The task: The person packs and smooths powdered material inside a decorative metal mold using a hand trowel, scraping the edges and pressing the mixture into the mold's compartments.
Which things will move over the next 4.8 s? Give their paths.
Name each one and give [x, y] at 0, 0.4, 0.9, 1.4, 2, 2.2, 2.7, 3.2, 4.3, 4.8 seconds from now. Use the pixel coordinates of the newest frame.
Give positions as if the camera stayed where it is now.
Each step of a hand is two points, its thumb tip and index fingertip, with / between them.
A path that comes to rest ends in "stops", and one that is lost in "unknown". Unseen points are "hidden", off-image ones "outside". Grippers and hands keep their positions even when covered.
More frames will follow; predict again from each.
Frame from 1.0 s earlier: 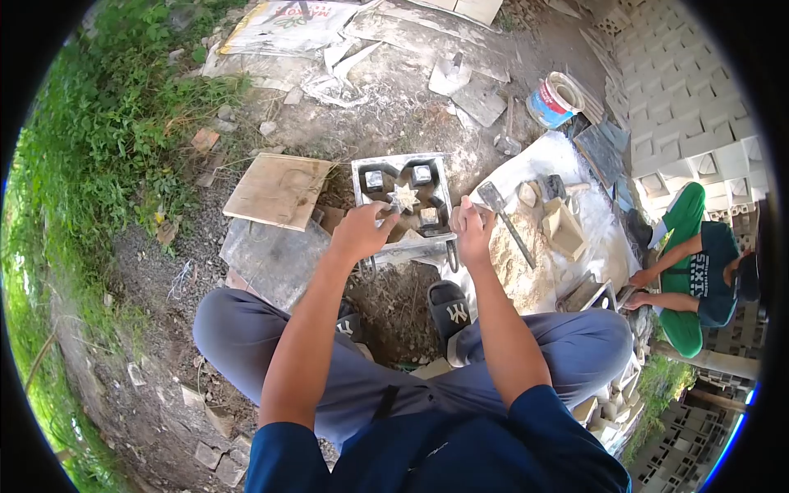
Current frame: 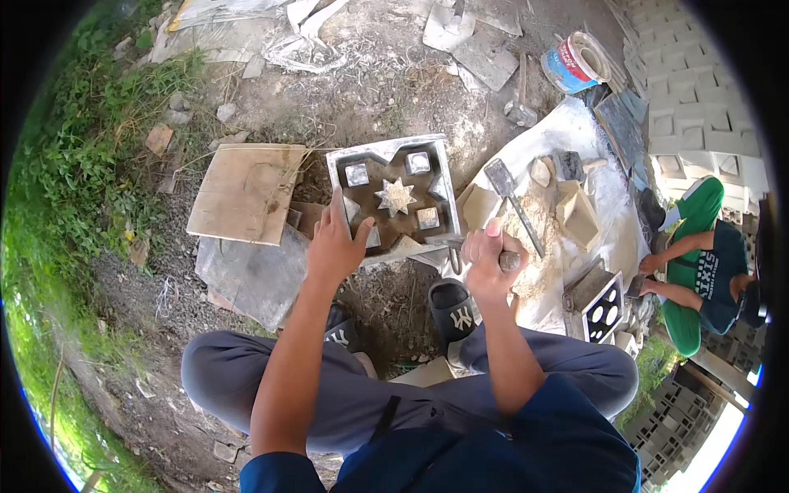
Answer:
metal hand tamping tool: [488, 253] [482, 237] [478, 240] [463, 238] [468, 232] [469, 252] [463, 249] [458, 252] [489, 250] [484, 259]
left hand: [367, 223]/[335, 190] [375, 219]/[339, 184] [386, 257]/[363, 203] [384, 260]/[373, 205] [380, 231]/[353, 201] [386, 232]/[359, 204] [386, 220]/[365, 186] [357, 220]/[338, 194] [352, 218]/[334, 200] [350, 217]/[332, 200]
right hand: [474, 226]/[478, 237] [470, 208]/[467, 244] [465, 224]/[464, 226] [440, 212]/[445, 238] [465, 207]/[447, 227] [453, 230]/[451, 250] [439, 224]/[449, 250] [443, 231]/[446, 253] [470, 222]/[480, 253] [479, 249]/[492, 273]

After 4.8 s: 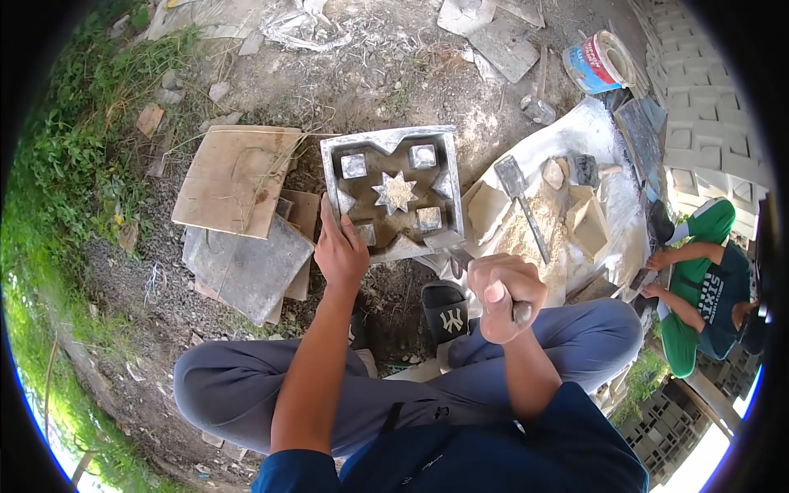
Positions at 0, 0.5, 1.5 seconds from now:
metal hand tamping tool: [491, 287] [485, 276] [462, 273]
right hand: [487, 279]/[497, 300] [478, 278]/[490, 290] [443, 247]/[459, 272]

